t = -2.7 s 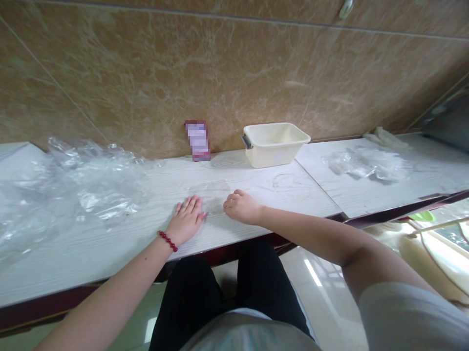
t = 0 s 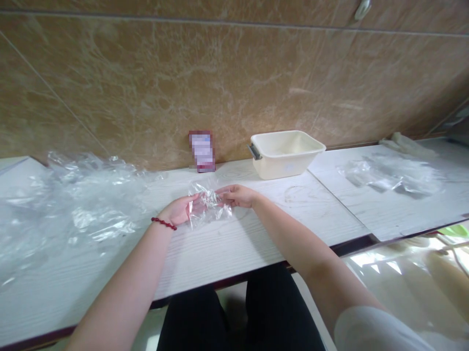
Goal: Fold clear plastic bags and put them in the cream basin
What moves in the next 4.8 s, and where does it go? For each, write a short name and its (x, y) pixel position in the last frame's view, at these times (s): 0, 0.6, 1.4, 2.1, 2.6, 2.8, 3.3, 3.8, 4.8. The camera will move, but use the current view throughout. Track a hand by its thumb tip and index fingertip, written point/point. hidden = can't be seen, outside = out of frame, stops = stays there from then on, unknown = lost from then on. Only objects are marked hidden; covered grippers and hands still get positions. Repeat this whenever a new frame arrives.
clear plastic bag: (207, 202) (209, 195) (212, 196) (215, 194) (214, 206) (216, 206) (216, 200) (209, 192) (214, 196)
left hand: (199, 196)/(206, 194) (200, 194)/(202, 187) (197, 189)/(197, 178) (206, 198)/(209, 185) (214, 210)/(219, 192) (214, 212)/(219, 193) (210, 207)/(206, 188) (209, 197)/(198, 178) (213, 200)/(215, 189)
right hand: (220, 197)/(214, 193) (225, 184)/(218, 183) (227, 186)/(228, 186) (221, 184)/(224, 184) (208, 203)/(206, 192) (211, 202)/(210, 192) (230, 180)/(236, 171) (220, 184)/(211, 197) (218, 184)/(220, 188)

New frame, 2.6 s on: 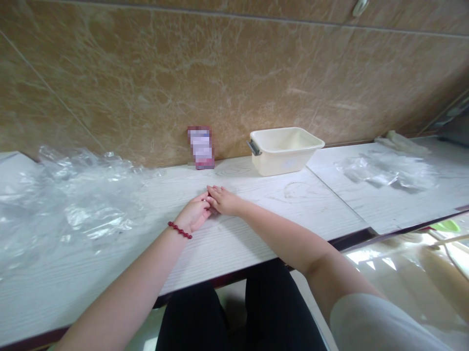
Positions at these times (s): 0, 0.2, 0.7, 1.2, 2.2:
clear plastic bag: (214, 202) (216, 201) (216, 196) (208, 187) (214, 191)
left hand: (214, 205)/(219, 188) (214, 208)/(218, 188) (209, 203)/(205, 184) (209, 192)/(197, 173) (213, 195)/(215, 184)
right hand: (207, 199)/(206, 188) (211, 197)/(209, 188) (229, 176)/(235, 167) (220, 179)/(211, 193) (218, 179)/(219, 184)

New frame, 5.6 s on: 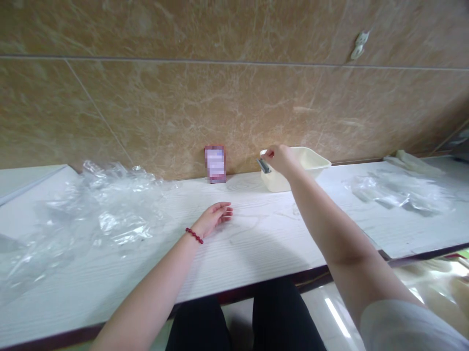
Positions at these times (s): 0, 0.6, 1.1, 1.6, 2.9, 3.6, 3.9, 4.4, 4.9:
clear plastic bag: hidden hidden hidden (128, 213) (185, 212) (216, 194) (224, 198) (224, 197) (220, 166)
left hand: (228, 208)/(230, 205) (185, 212)/(184, 203) (140, 230)/(138, 223) (140, 211)/(139, 214) (184, 236)/(178, 225) (186, 244)/(183, 227) (170, 220)/(167, 214) (199, 178)/(199, 178) (210, 149)/(208, 146)
right hand: (266, 156)/(268, 158) (234, 199)/(233, 199) (234, 202)/(232, 202) (226, 207)/(224, 203) (201, 188)/(205, 190) (227, 174)/(228, 175) (230, 176)/(231, 176) (236, 171)/(235, 169) (240, 142)/(237, 136)

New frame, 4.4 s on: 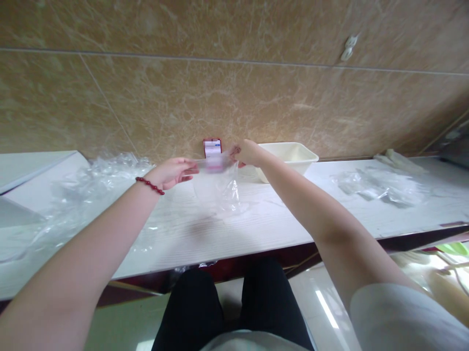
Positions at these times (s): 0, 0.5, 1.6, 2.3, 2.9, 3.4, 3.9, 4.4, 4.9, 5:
clear plastic bag: (218, 182) (216, 156) (226, 150) (222, 189) (222, 207) (221, 205) (221, 205) (222, 202) stops
left hand: (197, 165)/(197, 165) (207, 140)/(206, 137) (213, 135)/(210, 134) (210, 189)/(208, 186) (212, 221)/(215, 222) (219, 210)/(220, 200) (225, 217)/(220, 198) (223, 208)/(217, 193) (241, 212)/(239, 200) (241, 212)/(239, 202)
right hand: (230, 160)/(229, 158) (235, 135)/(233, 130) (247, 129)/(243, 125) (241, 183)/(238, 182) (243, 217)/(237, 216) (230, 204)/(224, 198) (223, 197)/(226, 185) (243, 183)/(246, 177) (250, 193)/(251, 195) (250, 192)/(250, 194)

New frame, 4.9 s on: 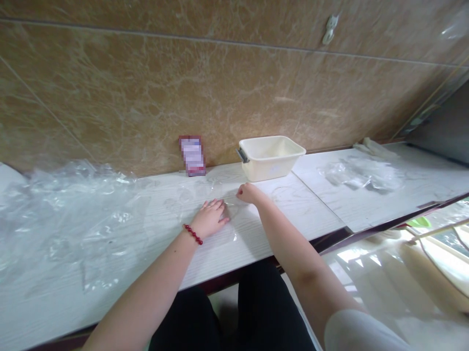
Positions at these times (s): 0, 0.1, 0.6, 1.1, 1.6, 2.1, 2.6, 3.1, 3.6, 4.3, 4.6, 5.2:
left hand: (229, 218)/(226, 204) (229, 218)/(227, 206) (216, 198)/(219, 196) (217, 195)/(220, 198) (217, 210)/(218, 207) (209, 208)/(212, 206) (210, 209)/(212, 206) (210, 209)/(213, 206) (210, 210)/(213, 207) (208, 210)/(213, 206) (208, 210)/(213, 206) (223, 224)/(224, 212)
right hand: (238, 195)/(239, 196) (238, 194)/(238, 196) (227, 194)/(230, 194) (224, 201)/(226, 200) (233, 205)/(228, 202) (232, 212)/(224, 204) (227, 212)/(223, 203) (229, 220)/(219, 202) (227, 214)/(221, 205) (230, 219)/(221, 204) stops

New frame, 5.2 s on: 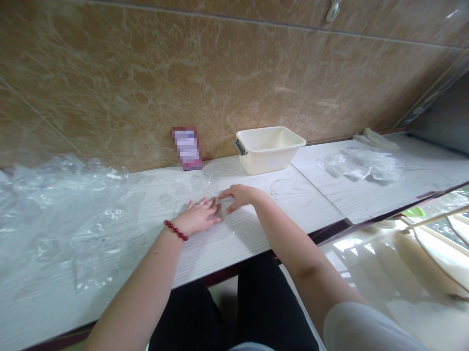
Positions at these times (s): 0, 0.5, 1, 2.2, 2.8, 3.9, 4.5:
clear plastic bag: (204, 205) (204, 206) (203, 206) (189, 205) (185, 207) (188, 207) (191, 207)
left hand: (220, 218)/(222, 206) (206, 213)/(208, 210) (202, 211)/(198, 209) (164, 197)/(158, 196) (164, 189)/(162, 185) (178, 191)/(178, 186) (178, 204)/(180, 197)
right hand: (230, 214)/(219, 198) (232, 215)/(220, 198) (233, 215)/(221, 198) (196, 199)/(183, 199) (190, 210)/(174, 211) (193, 190)/(190, 191) (197, 193)/(194, 193)

